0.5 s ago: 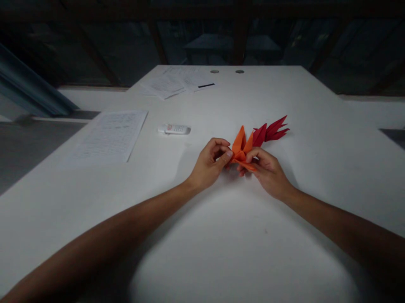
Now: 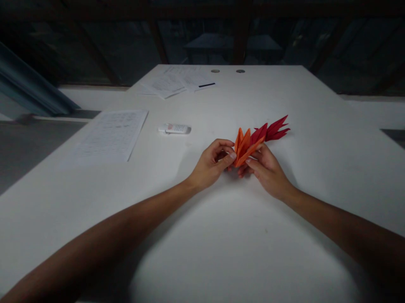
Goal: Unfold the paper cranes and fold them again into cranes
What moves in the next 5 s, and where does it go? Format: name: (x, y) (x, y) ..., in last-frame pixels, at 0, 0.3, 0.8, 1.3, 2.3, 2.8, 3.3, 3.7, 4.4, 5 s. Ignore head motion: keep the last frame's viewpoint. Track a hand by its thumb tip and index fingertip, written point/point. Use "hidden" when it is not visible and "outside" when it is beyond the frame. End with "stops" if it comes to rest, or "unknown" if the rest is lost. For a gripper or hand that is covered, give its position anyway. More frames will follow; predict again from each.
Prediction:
orange paper crane: (244, 151) (241, 152) (237, 151) (234, 152) (229, 155) (236, 149) (238, 148) (238, 150) (238, 160) (251, 153)
left hand: (239, 156)/(235, 148) (239, 158)/(236, 151) (236, 154)/(236, 144) (243, 167)/(239, 146) (244, 168)/(238, 150) (241, 160)/(234, 154) (238, 153)/(234, 144) (232, 148)/(232, 151) (232, 147)/(230, 148) (243, 161)/(234, 177)
right hand: (245, 159)/(249, 152) (243, 158)/(245, 148) (241, 159)/(243, 148) (241, 161)/(245, 155) (243, 164)/(243, 162) (244, 160)/(247, 158) (243, 159)/(247, 155) (245, 162)/(250, 162) (241, 166)/(243, 149) (257, 146)/(260, 141)

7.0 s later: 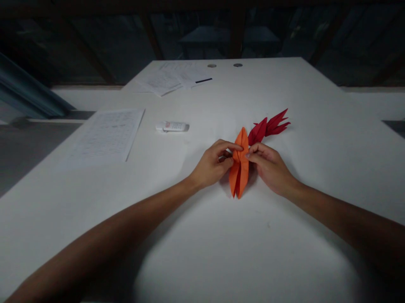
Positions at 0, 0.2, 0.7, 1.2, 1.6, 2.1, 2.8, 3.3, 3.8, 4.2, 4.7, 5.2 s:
orange paper crane: (240, 163) (243, 163) (239, 164) (236, 165) (235, 165) (238, 164) (236, 163) (239, 160) (240, 161) (240, 159) (235, 158) (234, 156)
left hand: (232, 161)/(242, 153) (237, 156)/(238, 155) (235, 157)/(235, 150) (230, 156)/(235, 148) (227, 155)/(240, 148) (240, 161)/(236, 150) (231, 159)/(231, 143) (227, 152)/(227, 156) (225, 150)/(224, 154) (226, 149)/(224, 152) (222, 145)/(220, 149) (220, 141)/(218, 145)
right hand: (245, 155)/(249, 158) (245, 155)/(248, 147) (242, 155)/(241, 152) (242, 157)/(248, 157) (245, 160)/(239, 148) (245, 159)/(241, 148) (244, 158)/(239, 149) (249, 155)/(245, 146) (244, 157)/(241, 149) (242, 158)/(252, 153) (245, 157)/(251, 158) (249, 151)/(251, 154)

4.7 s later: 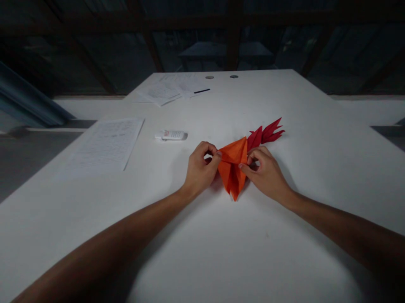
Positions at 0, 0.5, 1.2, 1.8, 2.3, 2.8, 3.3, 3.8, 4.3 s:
orange paper crane: (233, 166) (231, 164) (237, 149) (242, 154) (238, 157) (249, 153) (230, 159) (239, 162) (241, 159)
left hand: (219, 153)/(218, 157) (217, 150)/(216, 153) (215, 148)/(212, 143) (213, 156)/(225, 152) (213, 153)/(218, 146) (240, 162)/(224, 140) (230, 158)/(222, 151) (231, 163)/(223, 141) (219, 155)/(213, 140)
right hand: (243, 164)/(249, 166) (246, 159)/(249, 162) (264, 143)/(262, 145) (268, 142)/(254, 146) (245, 159)/(242, 150) (238, 167)/(237, 158) (236, 172)/(237, 168) (244, 158)/(243, 151) (250, 152)/(248, 147)

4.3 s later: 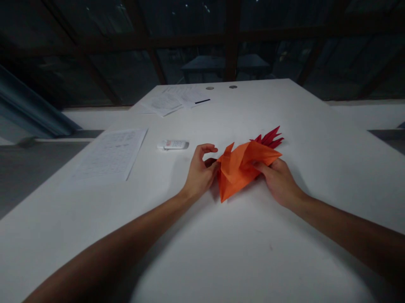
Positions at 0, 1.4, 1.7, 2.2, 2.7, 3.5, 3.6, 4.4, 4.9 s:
orange paper crane: (242, 167) (239, 171) (247, 177) (243, 183) (241, 181) (247, 183) (245, 182) (240, 180) (232, 170)
left hand: (221, 164)/(214, 150) (224, 167)/(219, 153) (236, 171)/(229, 159) (235, 180)/(231, 158) (228, 179)/(230, 159) (235, 179)/(233, 167) (234, 178)/(233, 165) (229, 172)/(227, 159) (218, 163)/(213, 154)
right hand: (250, 161)/(248, 155) (251, 171)/(252, 167) (255, 171)/(253, 168) (250, 181)/(248, 176) (251, 175)/(251, 171) (256, 173)/(253, 171) (255, 174)/(254, 171) (253, 171)/(252, 170) (254, 175)/(247, 176)

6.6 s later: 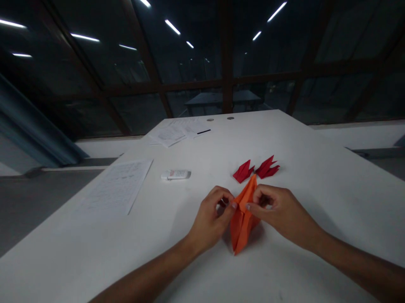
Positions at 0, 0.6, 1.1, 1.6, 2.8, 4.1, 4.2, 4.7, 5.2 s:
orange paper crane: (244, 215) (246, 205) (245, 202) (258, 201) (243, 198) (243, 204) (242, 201) (245, 211) (235, 211)
left hand: (234, 202)/(235, 204) (244, 221)/(234, 184) (229, 209)/(232, 181) (228, 202)/(233, 186) (219, 191)/(228, 181) (225, 194)/(224, 180) (227, 195)/(224, 182) (225, 187)/(223, 177) (216, 178)/(215, 180)
right hand: (248, 203)/(255, 209) (253, 197)/(250, 192) (254, 202)/(250, 189) (265, 194)/(260, 185) (253, 191)/(260, 196) (254, 183)/(258, 171) (255, 181)/(260, 168) (255, 184)/(257, 164) (252, 195)/(247, 183)

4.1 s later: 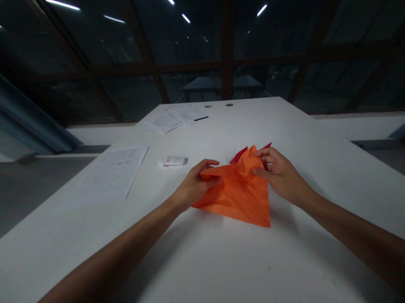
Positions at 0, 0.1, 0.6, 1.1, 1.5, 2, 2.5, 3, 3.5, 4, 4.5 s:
orange paper crane: (239, 190) (238, 187) (241, 196) (231, 197) (230, 184) (229, 180) (225, 182) (229, 176) (234, 166) (232, 164) (228, 160)
left hand: (222, 181)/(221, 167) (223, 182)/(221, 169) (222, 174)/(220, 165) (213, 165)/(212, 167) (212, 165)/(212, 162) (212, 170)/(210, 162) (207, 169)/(201, 153) (208, 184)/(212, 164) (208, 172)/(209, 168) (215, 189)/(217, 164) (211, 174)/(213, 172)
right hand: (251, 170)/(255, 158) (252, 168)/(257, 156) (251, 171)/(254, 152) (248, 182)/(244, 171) (248, 179)/(247, 172) (255, 175)/(249, 166) (252, 182)/(244, 173) (253, 169)/(251, 170) (255, 170)/(255, 172) (258, 164)/(260, 169) (258, 167)/(261, 172)

